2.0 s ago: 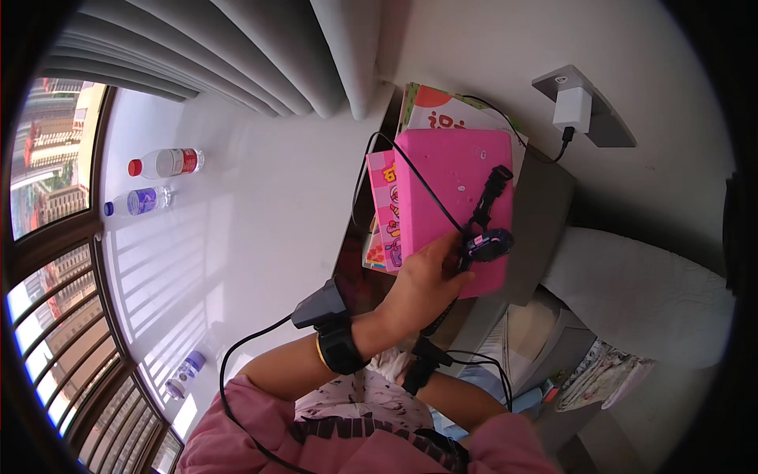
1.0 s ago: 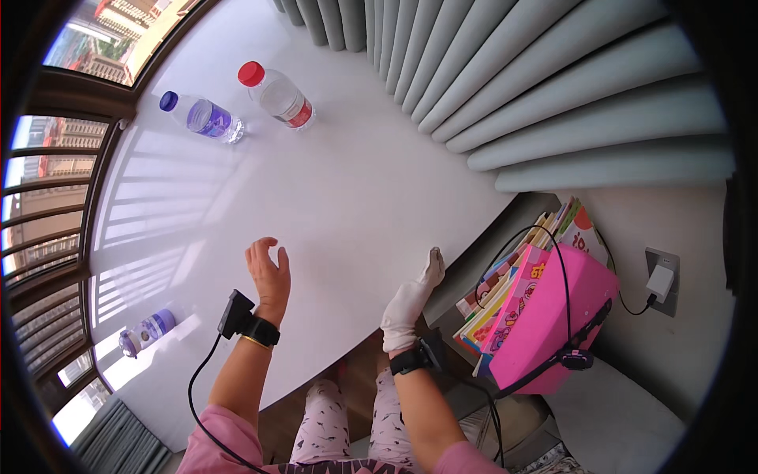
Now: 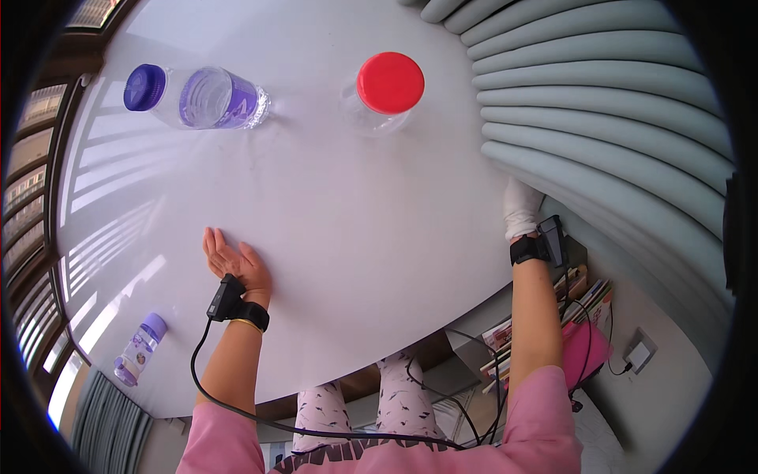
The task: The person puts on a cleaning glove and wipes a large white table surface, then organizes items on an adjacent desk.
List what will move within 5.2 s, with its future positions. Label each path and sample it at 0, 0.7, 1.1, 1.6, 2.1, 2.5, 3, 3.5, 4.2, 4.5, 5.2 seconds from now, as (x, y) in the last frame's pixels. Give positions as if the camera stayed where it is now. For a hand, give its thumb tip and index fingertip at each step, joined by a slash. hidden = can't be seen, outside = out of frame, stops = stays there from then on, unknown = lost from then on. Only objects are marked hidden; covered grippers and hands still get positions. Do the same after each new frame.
left hand: (241, 243)/(218, 228) (236, 302)/(221, 285) (343, 428)/(331, 416) (352, 431)/(328, 419) (366, 424)/(342, 413) (369, 424)/(346, 414) (367, 420)/(343, 412) (361, 416)/(342, 405) (346, 371)/(341, 358) unknown
right hand: (512, 169)/(520, 155) (466, 215)/(477, 187) (256, 383)/(252, 382) (323, 338)/(314, 324) (425, 229)/(429, 210) (229, 380)/(216, 378) (205, 305)/(191, 290) (297, 407)/(279, 402) (500, 398)/(518, 388) (531, 364)/(534, 358) (472, 386)/(472, 381)

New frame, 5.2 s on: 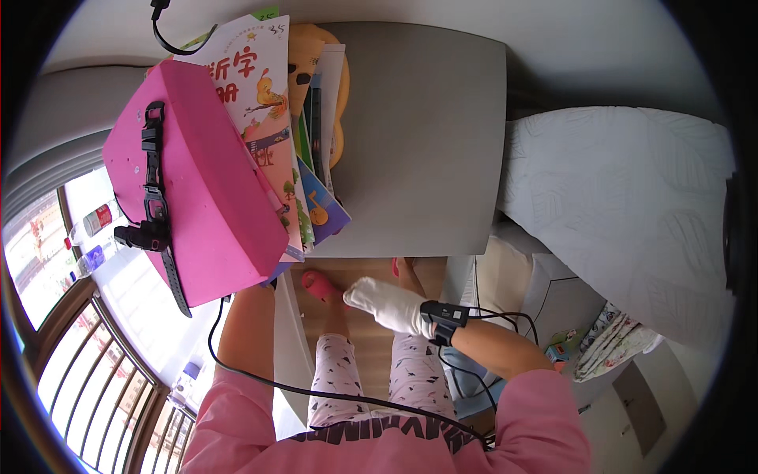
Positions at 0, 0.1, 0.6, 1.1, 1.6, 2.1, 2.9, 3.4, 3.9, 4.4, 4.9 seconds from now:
small red toy ornament: hidden hidden hidden hidden hidden (366, 225) (353, 217) stops
small dark scrap: hidden hidden hidden hidden hidden hidden (468, 130) (430, 186) (394, 237) (363, 264) hidden
right hand: (373, 276)/(357, 270) (387, 252)/(364, 235) (423, 252)/(414, 230) (404, 45)/(404, 23) (352, 163)/(341, 148) (395, 195)/(399, 159) (463, 171)/(478, 135) (444, 177)/(452, 158) (422, 214)/(410, 192) (405, 265)/(395, 241) (450, 235)/(441, 196)

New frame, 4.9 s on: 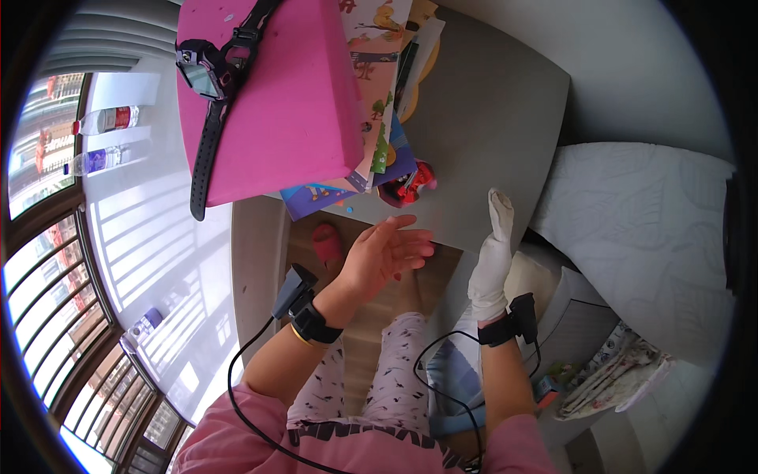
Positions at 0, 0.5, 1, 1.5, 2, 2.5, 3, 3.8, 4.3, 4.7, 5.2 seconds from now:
small red toy ornament: (407, 184) (399, 192) (238, 243) (204, 235) (196, 237) stops
left hand: (389, 213)/(413, 220) (375, 198)/(375, 203) (231, 258)/(235, 259) (206, 247)/(213, 249) (359, 227)/(356, 233) (357, 208)/(365, 221) (367, 210)/(370, 227) (370, 219)/(376, 225) (371, 215)/(376, 221) (367, 216)/(371, 221) (211, 249)/(217, 251)
right hand: (490, 230)/(492, 189) (384, 299)/(376, 278) (487, 152)/(497, 134) (393, 229)/(375, 191) (412, 196)/(410, 176) (411, 201)/(408, 179) (405, 201)/(404, 178) (418, 200)/(418, 175) (373, 212)/(371, 205) (363, 226)/(356, 212) (317, 202)/(313, 185)

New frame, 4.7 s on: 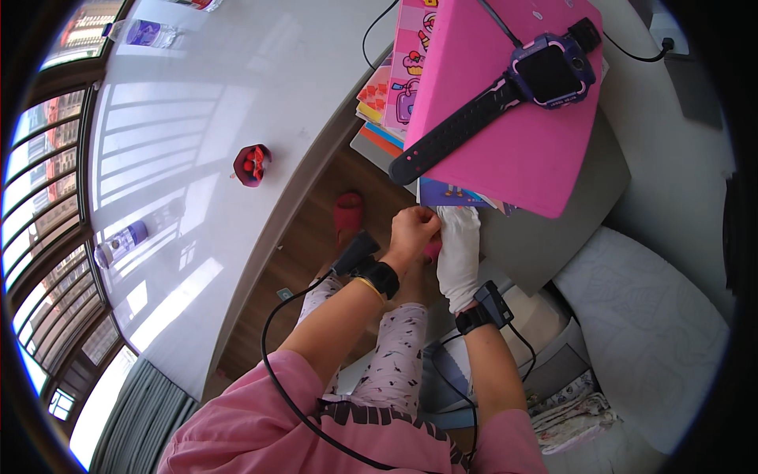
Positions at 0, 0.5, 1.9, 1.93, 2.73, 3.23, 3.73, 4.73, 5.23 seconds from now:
stack of children's books with pink foam block: (488, 107) (488, 107) (470, 77) (469, 81) (484, 79) (501, 103) (589, 218) (608, 175) (608, 175)
left hand: (437, 215)/(436, 220) (260, 183)/(264, 187) (330, 78)/(343, 80) (333, 73)/(346, 75) (441, 86)/(450, 99) (466, 106)/(479, 121) (519, 128)/(532, 145) (355, 95)/(359, 109) (366, 101)/(366, 114)
right hand: (442, 226)/(439, 211) (406, 186)/(406, 166) (544, 201)/(545, 178) (544, 192)/(545, 171) (533, 155)/(532, 141) (555, 170)/(534, 149) (565, 256)/(553, 242) (483, 147)/(498, 130) (457, 25)/(462, 12)

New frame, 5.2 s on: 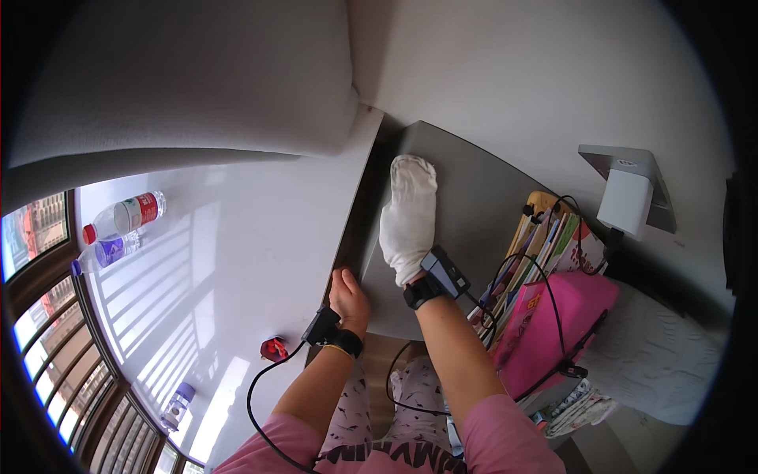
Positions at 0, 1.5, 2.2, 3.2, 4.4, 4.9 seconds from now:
right hand: (402, 192)/(402, 171) (402, 211)/(403, 185) (409, 196)/(407, 170) (359, 137)/(351, 127) (614, 233)/(628, 169) (656, 263)/(663, 237)

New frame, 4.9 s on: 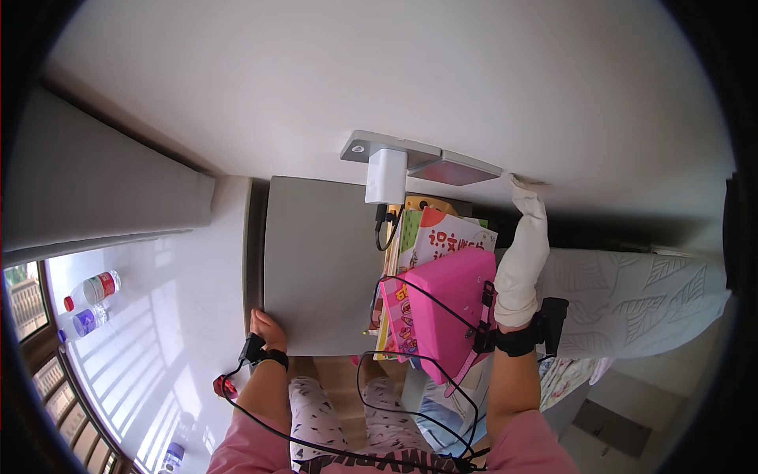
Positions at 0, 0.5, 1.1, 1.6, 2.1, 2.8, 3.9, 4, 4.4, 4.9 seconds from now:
left hand: (256, 309)/(260, 313) (259, 312)/(263, 312) (266, 315)/(268, 313) (269, 311)/(270, 310) (252, 351)/(258, 343) (335, 452)/(332, 445) stops
right hand: (511, 214)/(507, 187) (307, 340)/(285, 313) (270, 229)/(272, 237) (258, 305)/(245, 300) (299, 328)/(284, 323) (313, 375)/(296, 363) (356, 300)/(359, 282) (320, 294)/(316, 278) (324, 307)/(319, 287) (290, 313)/(284, 301)

